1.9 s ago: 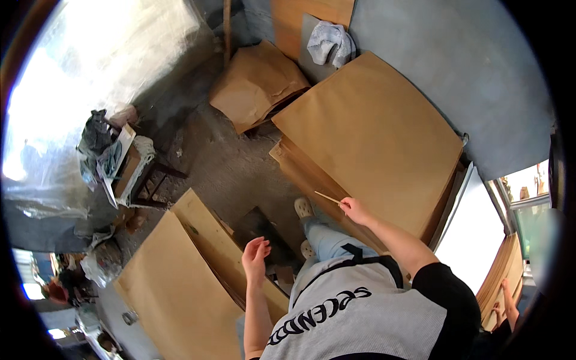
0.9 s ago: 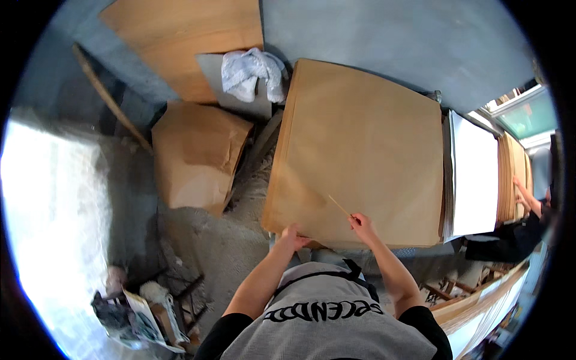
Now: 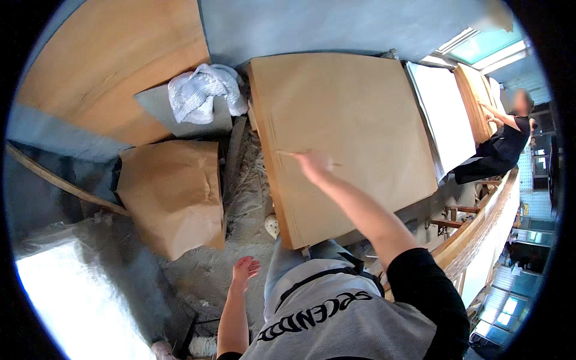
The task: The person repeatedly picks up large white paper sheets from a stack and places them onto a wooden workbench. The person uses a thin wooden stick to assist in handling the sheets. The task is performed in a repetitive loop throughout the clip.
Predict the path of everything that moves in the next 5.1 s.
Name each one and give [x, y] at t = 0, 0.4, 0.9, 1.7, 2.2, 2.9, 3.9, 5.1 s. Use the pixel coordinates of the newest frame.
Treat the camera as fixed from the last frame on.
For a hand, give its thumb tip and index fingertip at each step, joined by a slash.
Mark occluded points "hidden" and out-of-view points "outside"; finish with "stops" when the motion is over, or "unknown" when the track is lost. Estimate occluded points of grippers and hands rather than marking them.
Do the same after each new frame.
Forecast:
thin wooden stick: [308, 158] [305, 154] [320, 144] [348, 154] [350, 150] [349, 182] [378, 201] hidden
bunch of brown paper sheets: [342, 139] [345, 140] [347, 139] [348, 139] [350, 138] [352, 148] [358, 161] [346, 143]
left hand: [247, 261]/[250, 260] [244, 273]/[246, 273] [245, 281]/[246, 281] [299, 234]/[302, 221] [299, 241]/[304, 231] [287, 205]/[285, 199] [310, 234]/[307, 222] [317, 232]/[316, 228]
right hand: [308, 159]/[302, 156] [305, 153]/[299, 151] [314, 143]/[307, 140] [340, 153]/[332, 147] [344, 147]/[337, 142] [348, 181]/[340, 176] [381, 206]/[379, 203] [403, 205]/[401, 201]

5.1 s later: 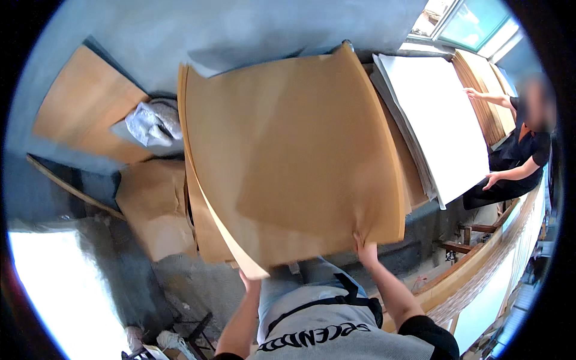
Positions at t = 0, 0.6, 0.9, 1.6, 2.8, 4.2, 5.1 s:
thin wooden stick: hidden [370, 218] [374, 243] [384, 239] [454, 206] [382, 234] [417, 205]
bunch of brown paper sheets: [292, 157] [291, 166] [288, 180] [310, 164] [303, 156] [279, 255] [209, 213]
large white paper sheet: [436, 121] [436, 121] [436, 121] [436, 121] [441, 125] [304, 152] [307, 159]
left hand: [240, 250]/[246, 246] [261, 231]/[267, 235] [272, 247]/[278, 251] [260, 249]/[265, 252] [264, 253]/[266, 257] [279, 258]/[283, 260] [245, 255]/[249, 260]
right hand: [358, 232]/[357, 227] [361, 207]/[362, 215] [370, 226]/[370, 233] [380, 235]/[377, 241] [459, 186]/[455, 188] [376, 215]/[373, 214] [409, 199]/[412, 203]

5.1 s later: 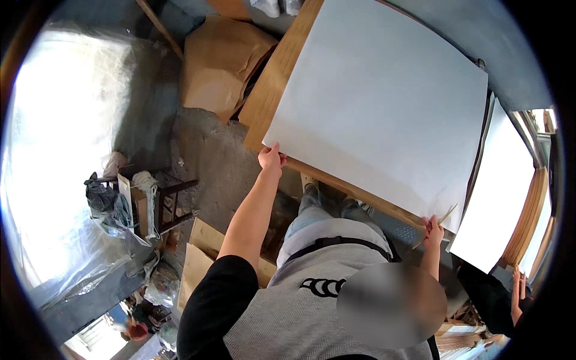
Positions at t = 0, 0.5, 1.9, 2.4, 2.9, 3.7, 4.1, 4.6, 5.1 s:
thin wooden stick: [436, 226] [433, 234] [409, 228] [410, 229] [409, 224] [416, 215] [443, 281] hidden hidden
bunch of brown paper sheets: [275, 85] [276, 91] [282, 70] [293, 66] [310, 63] [328, 62] [456, 202] hidden hidden
large white paper sheet: [383, 112] [381, 117] [393, 124] [402, 129] [403, 134] [417, 134] [466, 204] outside hidden
left hand: [277, 143]/[277, 149] [276, 150]/[275, 153] [256, 146]/[256, 149] [278, 146]/[282, 150] [283, 146]/[285, 152] [285, 126]/[288, 133] [491, 40]/[476, 29] unknown
right hand: [434, 215]/[433, 221] [433, 224]/[432, 227] [410, 221]/[403, 224] [410, 221]/[404, 221] [408, 217]/[401, 222] [414, 208]/[402, 213] [445, 277]/[437, 270] unknown

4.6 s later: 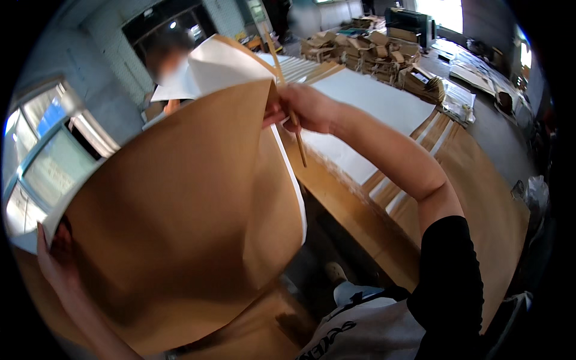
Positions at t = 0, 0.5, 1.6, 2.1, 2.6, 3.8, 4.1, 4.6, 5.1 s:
thin wooden stick: [287, 99] outside [486, 87] [377, 189] [367, 207] [373, 212] stops
bunch of brown paper sheets: [176, 220] [251, 49] [358, 37] [306, 77] [313, 96] [312, 100] stops
large white paper sheet: [290, 175] hidden outside [358, 104] [356, 123] [346, 121] stops
left hand: [38, 224]/[46, 218] outside [269, 2]/outside [297, 103]/[303, 107] [302, 131]/[307, 134] [282, 122]/[276, 124] stops
right hand: [272, 92]/[277, 108] outside [490, 53]/[504, 59] [381, 176]/[383, 180] [373, 196]/[375, 200] [379, 200]/[381, 203] stops

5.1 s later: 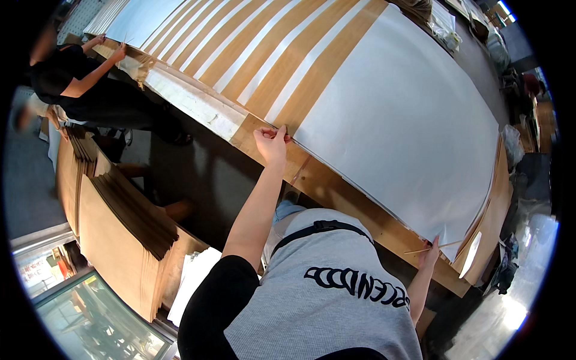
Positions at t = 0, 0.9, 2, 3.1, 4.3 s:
thin wooden stick: [433, 247] [433, 244] [427, 252] hidden [371, 319]
bunch of brown paper sheets: [328, 63] [332, 59] [345, 48] [352, 58] hidden
large white paper sheet: [403, 126] [415, 143] [433, 160] [431, 146] [431, 146]
left hand: [284, 126]/[271, 129] [336, 168]/[344, 161] [324, 165]/[334, 160] [335, 170]/[340, 164] [421, 304]/[421, 307]
right hand: [438, 237]/[435, 233] [434, 235]/[430, 231] [431, 243]/[422, 242] [424, 262]/[424, 259] [370, 321]/[367, 317]

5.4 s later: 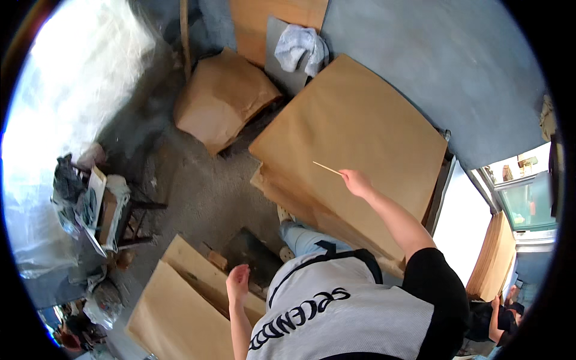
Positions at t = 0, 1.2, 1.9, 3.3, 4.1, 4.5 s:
thin wooden stick: [337, 173] [321, 110] [342, 127] [323, 129] [338, 218] [345, 226]
bunch of brown paper sheets: [356, 153] [357, 137] [365, 144] [360, 144] [359, 166] [367, 173]
left hand: [249, 272]/[249, 268] [196, 163]/[197, 165] [196, 163]/[197, 165] [272, 160]/[278, 157] [274, 154]/[282, 158] [311, 182]/[310, 189]
right hand: [344, 176]/[340, 172] [321, 110]/[318, 111] [341, 128]/[337, 123] [325, 132]/[321, 127] [336, 226]/[333, 229] [334, 222]/[329, 233]

